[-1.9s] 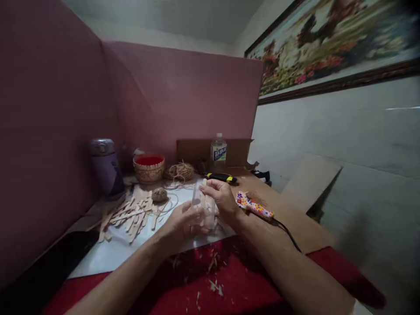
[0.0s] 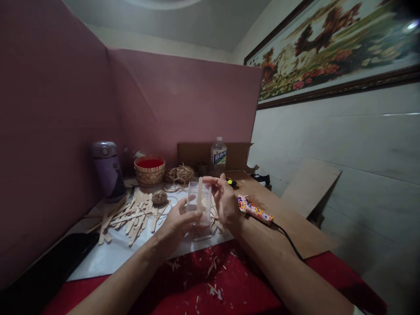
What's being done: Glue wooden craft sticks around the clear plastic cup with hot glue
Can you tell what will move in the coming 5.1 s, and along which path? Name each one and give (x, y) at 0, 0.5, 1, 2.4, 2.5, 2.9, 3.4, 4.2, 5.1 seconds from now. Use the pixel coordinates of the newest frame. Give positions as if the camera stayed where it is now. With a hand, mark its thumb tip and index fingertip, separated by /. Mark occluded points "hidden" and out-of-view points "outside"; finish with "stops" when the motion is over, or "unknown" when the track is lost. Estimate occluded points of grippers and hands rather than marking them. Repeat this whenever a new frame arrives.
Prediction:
wooden craft stick: (199, 197) (200, 198) (201, 202) (205, 204) (204, 204) (203, 203) (200, 199) (195, 196) (190, 194)
left hand: (204, 212)/(200, 197) (205, 213)/(202, 200) (206, 213)/(205, 206) (195, 204)/(205, 205) (197, 205)/(205, 204) (205, 213)/(202, 203) (204, 210)/(203, 201) (198, 206)/(202, 203) (192, 203)/(200, 197)
right hand: (222, 173)/(206, 181) (203, 183)/(200, 189) (200, 188)/(205, 195) (201, 188)/(209, 195) (201, 188)/(208, 195) (199, 189)/(206, 197) (210, 176)/(201, 189) (212, 178)/(203, 186) (202, 187)/(203, 175)

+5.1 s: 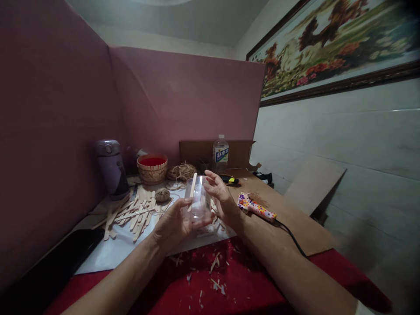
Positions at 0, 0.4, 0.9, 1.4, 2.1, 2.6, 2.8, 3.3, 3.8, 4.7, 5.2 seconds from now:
clear plastic cup with label: (198, 199) (199, 200) (200, 200) (200, 200) (203, 204) (197, 197) (196, 200) (201, 205) (202, 207) (208, 211) (208, 213)
wooden craft stick: (192, 191) (193, 191) (193, 191) (193, 191) (199, 193) (223, 185) (206, 200) (210, 199) (215, 196) (209, 202) (208, 203)
left hand: (194, 199)/(202, 194) (194, 201)/(202, 194) (194, 200)/(205, 196) (193, 201)/(208, 198) (197, 204)/(210, 201) (189, 197)/(203, 198) (186, 196)/(202, 193) (199, 204)/(202, 188) (195, 205)/(204, 191) (206, 208)/(211, 195) (205, 206)/(210, 193)
right hand: (204, 184)/(205, 172) (201, 188)/(204, 173) (204, 182)/(205, 175) (213, 178)/(207, 177) (213, 176)/(205, 181) (225, 166)/(225, 174) (214, 175)/(212, 183) (213, 175)/(210, 185) (216, 172)/(214, 182) (211, 177)/(210, 183) (210, 176)/(209, 183)

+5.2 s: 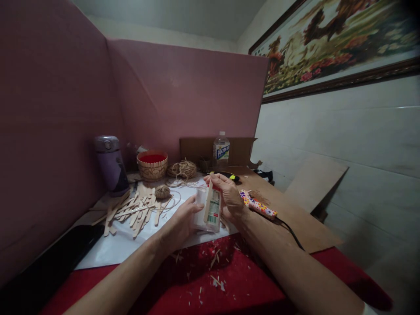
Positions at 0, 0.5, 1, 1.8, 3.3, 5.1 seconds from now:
clear plastic cup with label: (208, 210) (208, 211) (208, 211) (208, 210) (176, 186) (188, 193)
wooden craft stick: (208, 200) (208, 202) (209, 201) (208, 203) (192, 211) (234, 217)
floral hot glue gun: (257, 206) (257, 206) (257, 206) (257, 206) (257, 206) (254, 180)
left hand: (205, 203)/(210, 190) (208, 204)/(212, 193) (209, 208)/(210, 194) (207, 204)/(212, 194) (174, 181)/(179, 179) (187, 187)/(192, 185)
right hand: (210, 173)/(209, 180) (209, 176)/(208, 182) (209, 176)/(208, 182) (208, 178)/(208, 182) (195, 192)/(198, 197) (258, 196)/(253, 193)

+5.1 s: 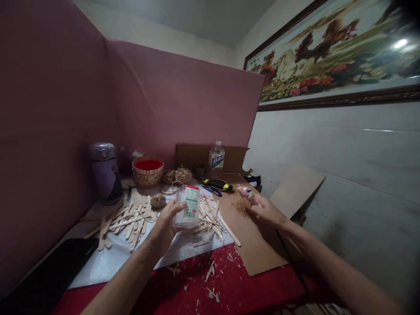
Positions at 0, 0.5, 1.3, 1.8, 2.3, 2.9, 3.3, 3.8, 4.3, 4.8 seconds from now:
clear plastic cup with label: (187, 207) (194, 210) (195, 210) (196, 214) (197, 213) (197, 214) (198, 215) stops
floral hot glue gun: (248, 195) (244, 200) (221, 218) (218, 224) (217, 224) (217, 224) (218, 224) (219, 221) (220, 219) (224, 217)
left hand: (187, 202)/(191, 198) (192, 205)/(196, 201) (189, 200)/(200, 199) (191, 201)/(199, 206) (192, 202)/(198, 207) (192, 203)/(198, 207) (191, 202)/(199, 207) (192, 204)/(200, 209) stops
right hand: (250, 208)/(246, 205) (245, 219)/(240, 216) (217, 239)/(216, 241) (214, 246)/(216, 253) (213, 247)/(226, 258) (212, 248)/(221, 256) (213, 245)/(225, 253) (214, 241)/(226, 247) (216, 237)/(218, 242) (221, 235)/(223, 241)

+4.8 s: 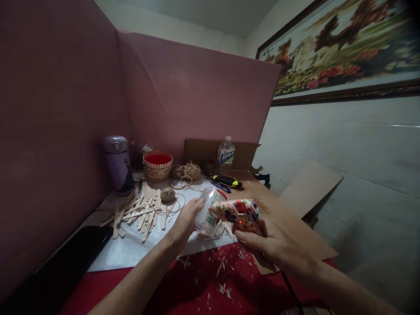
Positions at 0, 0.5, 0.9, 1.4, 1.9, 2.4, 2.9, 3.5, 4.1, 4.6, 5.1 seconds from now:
floral hot glue gun: (239, 213) (242, 209) (245, 207) (247, 204) (248, 203) (249, 202) (250, 200) (251, 199) stops
right hand: (235, 231)/(236, 237) (236, 227)/(229, 223) (236, 223)/(229, 218) (237, 221)/(240, 225) (238, 219)/(252, 227) (240, 217)/(254, 227) (241, 216)/(256, 227) (243, 214)/(257, 227) stops

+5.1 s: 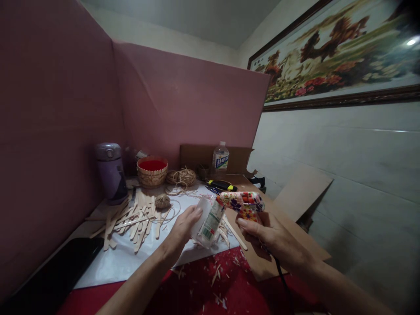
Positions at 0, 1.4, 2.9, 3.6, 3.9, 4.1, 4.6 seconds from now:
clear plastic cup with label: (207, 222) (204, 216) (197, 207) (200, 212) (203, 216) stops
wooden craft stick: (236, 235) (236, 235) (228, 221) (204, 205) (207, 210) (204, 214) (205, 214)
floral hot glue gun: (243, 205) (250, 213) (260, 227) stops
left hand: (203, 208)/(207, 216) (197, 204)/(206, 207) (189, 199)/(196, 201) (194, 201)/(203, 202) (198, 204)/(204, 204) stops
right hand: (236, 217)/(250, 232) (255, 217)/(250, 212) (227, 216)/(226, 202) (210, 185)/(212, 179) (212, 186)/(214, 183) (210, 189)/(213, 186) (212, 190)/(214, 188)

